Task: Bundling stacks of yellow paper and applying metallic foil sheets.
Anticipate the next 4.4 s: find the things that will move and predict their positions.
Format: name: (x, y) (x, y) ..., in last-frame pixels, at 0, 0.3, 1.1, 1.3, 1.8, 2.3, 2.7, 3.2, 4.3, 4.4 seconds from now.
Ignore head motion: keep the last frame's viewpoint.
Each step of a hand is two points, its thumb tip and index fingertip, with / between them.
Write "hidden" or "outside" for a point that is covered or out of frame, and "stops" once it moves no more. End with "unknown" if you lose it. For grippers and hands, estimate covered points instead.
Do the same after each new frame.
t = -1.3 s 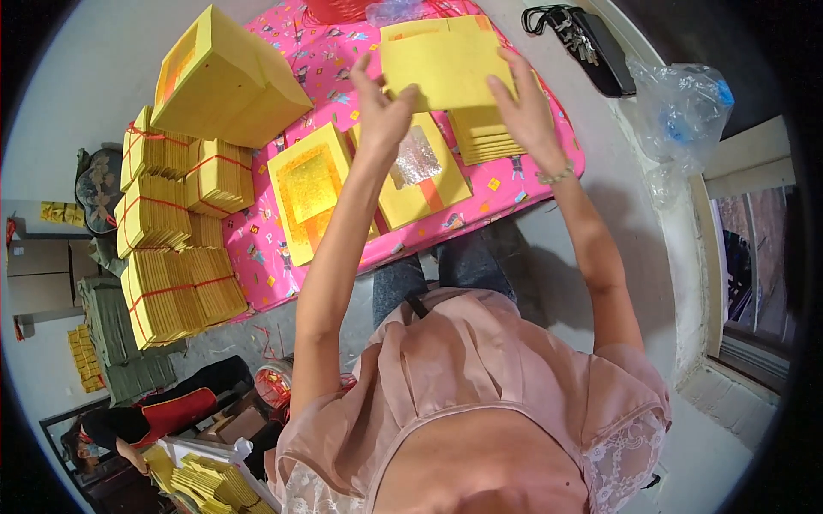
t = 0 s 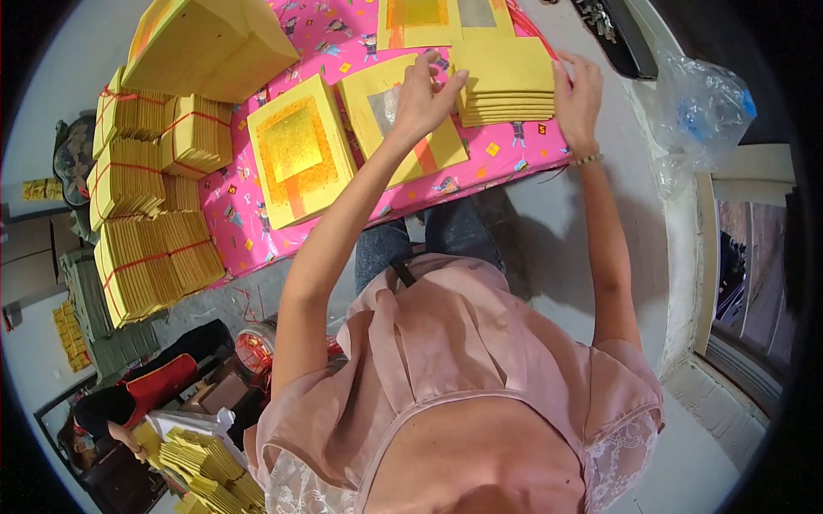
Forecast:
yellow paper sheets with silver foil: (393, 114) (393, 114) (393, 116) (394, 114) (394, 114) (394, 112) (382, 102) (364, 77) stops
left hand: (467, 82)/(436, 60) (415, 166)/(405, 131) (411, 177)/(401, 157) (412, 178)/(401, 157) (412, 179)/(401, 158) (411, 173)/(401, 154) (397, 156)/(401, 139) (411, 137)/(404, 88) (425, 131)/(404, 82) (425, 132)/(405, 82)
right hand: (556, 67)/(559, 55) (472, 134)/(468, 120) (448, 157)/(452, 150) (447, 154)/(452, 149) (445, 153)/(451, 149) (445, 151)/(451, 147) (439, 137)/(434, 127) (404, 58)/(404, 54) (389, 70)/(381, 60) (390, 70)/(381, 59)

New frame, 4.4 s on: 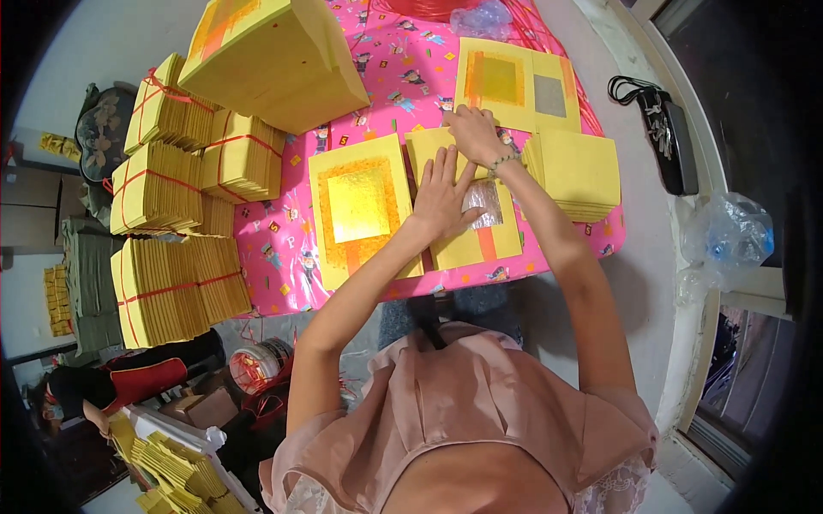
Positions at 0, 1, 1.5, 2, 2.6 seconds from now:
yellow paper sheets with silver foil: (440, 145) (453, 145) (450, 149) (452, 144) (466, 119)
left hand: (482, 211)/(473, 157) (470, 233)/(466, 159) (459, 231)/(431, 174) (450, 187)/(430, 167) (435, 131)/(392, 92)
right hand: (456, 137)/(449, 123) (462, 206)/(476, 163) (455, 205)/(462, 165) (462, 173)/(460, 159) (482, 152)/(490, 138)

